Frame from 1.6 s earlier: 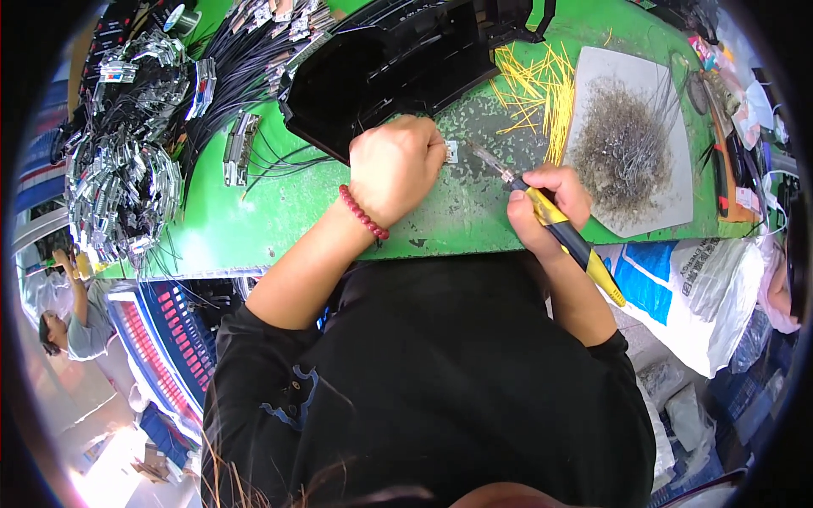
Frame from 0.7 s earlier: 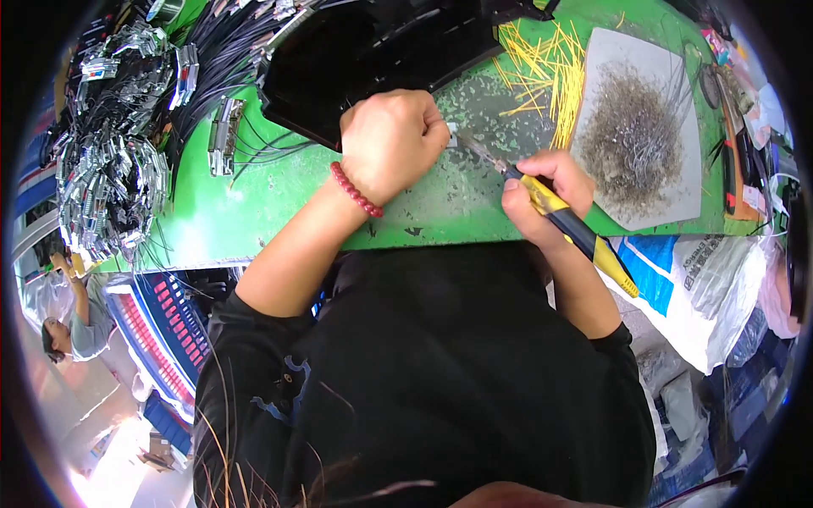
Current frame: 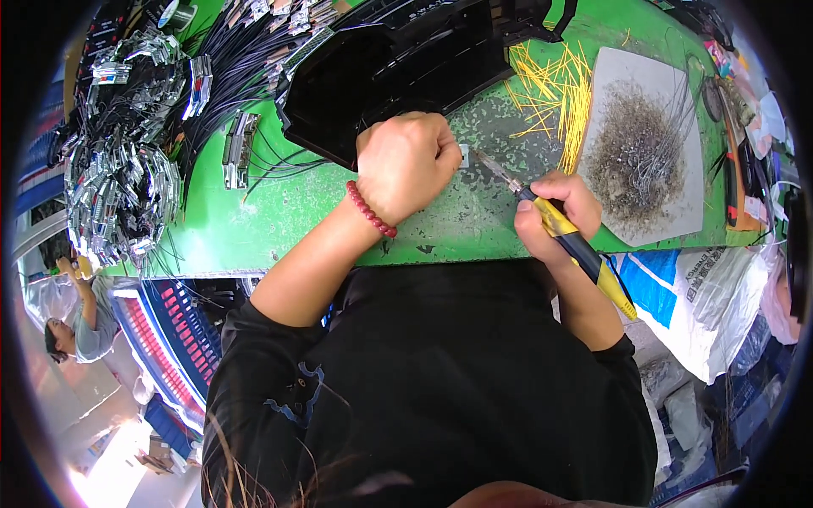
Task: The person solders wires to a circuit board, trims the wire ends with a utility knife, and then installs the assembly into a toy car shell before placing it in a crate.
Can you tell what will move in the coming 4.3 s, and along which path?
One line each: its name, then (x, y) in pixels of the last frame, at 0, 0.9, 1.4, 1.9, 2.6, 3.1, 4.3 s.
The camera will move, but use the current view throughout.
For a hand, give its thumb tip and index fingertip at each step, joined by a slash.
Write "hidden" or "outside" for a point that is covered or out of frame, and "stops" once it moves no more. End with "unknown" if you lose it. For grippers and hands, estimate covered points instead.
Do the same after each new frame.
yellow and black soldering iron: (561, 229) (563, 228) (556, 226) (556, 225) (564, 210) (569, 214) (509, 205)
small circuit board with wires: (461, 155) (460, 154) (461, 157) (461, 156) (460, 155) (464, 153) (471, 171)
right hand: (519, 202)/(537, 190) (517, 200)/(536, 189) (511, 202)/(529, 191) (512, 198)/(530, 187) (527, 192)/(543, 160) (529, 176)/(533, 158) (483, 186)/(482, 157)

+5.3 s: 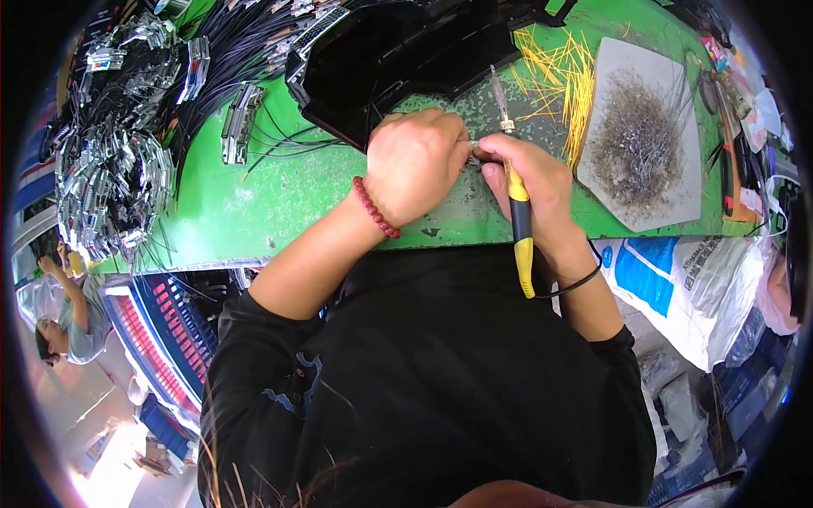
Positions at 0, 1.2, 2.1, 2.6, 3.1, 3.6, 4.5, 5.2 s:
yellow and black soldering iron: (517, 188) (574, 216) (694, 265) (692, 250) (693, 248) (587, 204) (583, 202) (574, 214)
left hand: (461, 143)/(453, 141) (458, 142)/(449, 144) (449, 145)/(446, 147) (444, 144)/(442, 143) (458, 143)/(450, 141) (459, 141)/(451, 140) unknown
right hand: (485, 164)/(484, 145) (544, 198)/(547, 153) (690, 238)/(692, 231) (685, 222)/(689, 219) (685, 224)/(689, 222) (551, 188)/(567, 175) (550, 190)/(566, 174) (539, 200)/(558, 185)

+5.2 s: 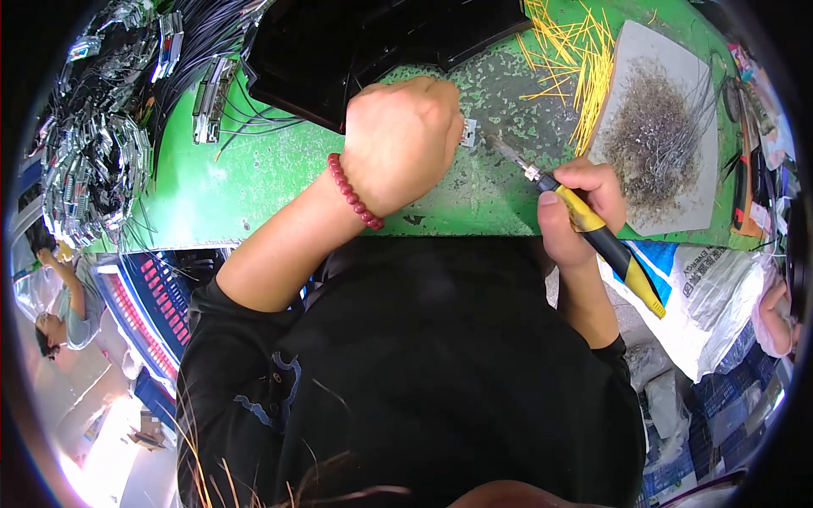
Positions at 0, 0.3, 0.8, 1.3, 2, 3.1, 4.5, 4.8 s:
yellow and black soldering iron: (579, 213) (571, 208) (573, 203) (592, 217) (588, 204) (522, 182) (587, 201) (584, 191)
small circuit board with wires: (467, 132) (470, 135) (469, 133) (468, 135) (469, 131) (486, 124) stops
left hand: (451, 114)/(440, 117) (454, 115)/(442, 118) (453, 116)/(443, 119) (451, 117)/(441, 121) (448, 120)/(443, 119) (437, 88)/(439, 55) (435, 134)/(438, 122) (462, 157)/(470, 130)
right hand: (540, 193)/(564, 178) (533, 186)/(553, 173) (533, 187)/(552, 173) (553, 195)/(576, 179) (551, 185)/(569, 152) (499, 148)/(497, 142) (521, 160)/(566, 124) (516, 154)/(563, 118)

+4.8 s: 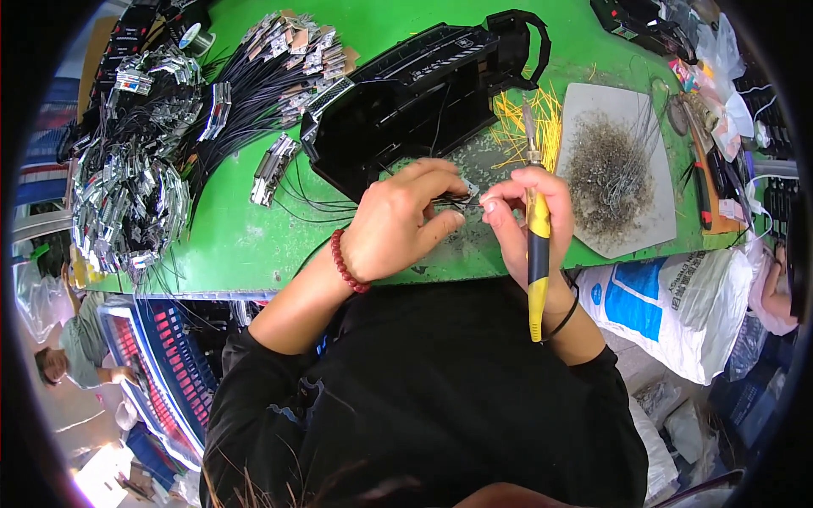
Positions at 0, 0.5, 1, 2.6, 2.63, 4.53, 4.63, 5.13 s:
yellow and black soldering iron: (539, 222) (534, 214) (531, 215) (658, 287) (660, 287) (548, 246) (549, 246) (557, 251)
left hand: (451, 215)/(455, 195) (460, 215)/(459, 210) (460, 219)/(459, 215) (442, 204)/(442, 201) (443, 204)/(442, 201) (456, 201)/(455, 195) stops
right hand: (488, 206)/(515, 174) (486, 213)/(506, 172) (479, 221)/(499, 179) (649, 260)/(653, 257) (651, 261)/(655, 259) (518, 233)/(529, 222) (515, 232)/(527, 222) (524, 238)/(534, 227)

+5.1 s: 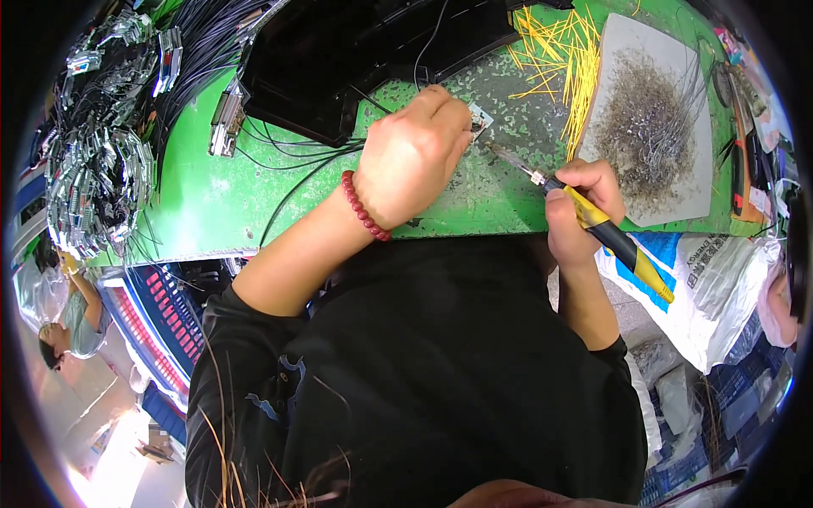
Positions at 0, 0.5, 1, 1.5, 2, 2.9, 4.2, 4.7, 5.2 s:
yellow and black soldering iron: (587, 213) (578, 207) (592, 215) (552, 181) (534, 157) (640, 160) (695, 171) (393, 239) (576, 221)
black plastic toy car shell: (366, 48) (366, 48) (366, 48) (366, 48) (366, 48) outside outside (273, 19) (142, 268)
right hand: (548, 191)/(561, 178) (537, 184)/(553, 173) (549, 192)/(564, 178) (511, 159)/(510, 134) (457, 111)/(471, 89) (595, 76)/(634, 51) (604, 29)/(647, 2) (299, 198)/(230, 184) (504, 175)/(481, 39)

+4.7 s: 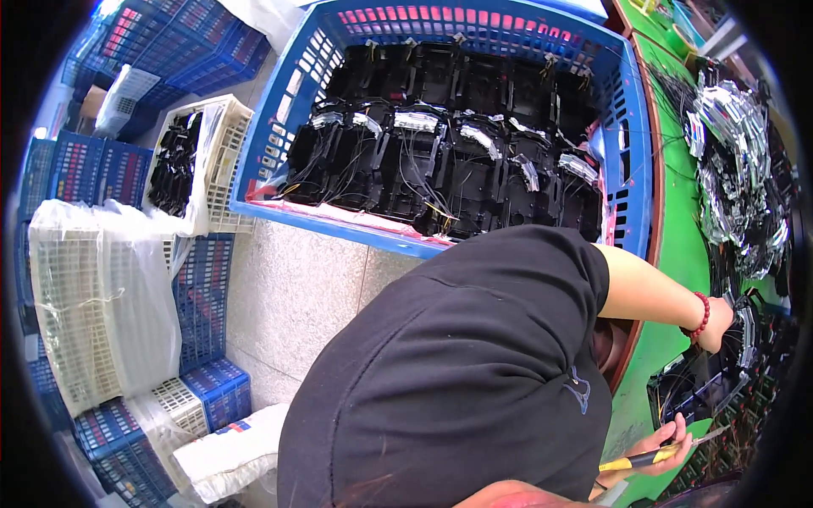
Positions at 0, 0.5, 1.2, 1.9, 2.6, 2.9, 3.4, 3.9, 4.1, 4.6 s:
yellow and black soldering iron: (661, 455) (633, 484) (639, 466) (655, 440) (659, 431) (661, 419) (652, 430) (648, 431) (645, 448) (629, 462)
black plastic toy car shell: (701, 375) (680, 155) (567, 90) (561, 92) (559, 97) (563, 101) (560, 96) hidden hidden hidden
left hand: (707, 343)/(702, 339) (693, 123)/(699, 106) (584, 91)/(583, 92) (552, 87)/(530, 66) (544, 89)/(537, 79) (546, 98)/(536, 87) (551, 107)/(532, 82) (715, 232)/(721, 235) (712, 344)/(714, 347) (717, 376)/(718, 381)
right hand: (675, 426)/(692, 432) (654, 470)/(670, 463) (655, 452)/(663, 446) (669, 420)/(674, 415) (671, 409)/(676, 407) (671, 401)/(675, 397) (663, 411)/(667, 407) (652, 410)/(663, 410) (650, 428)/(659, 428) (638, 442)/(646, 445)

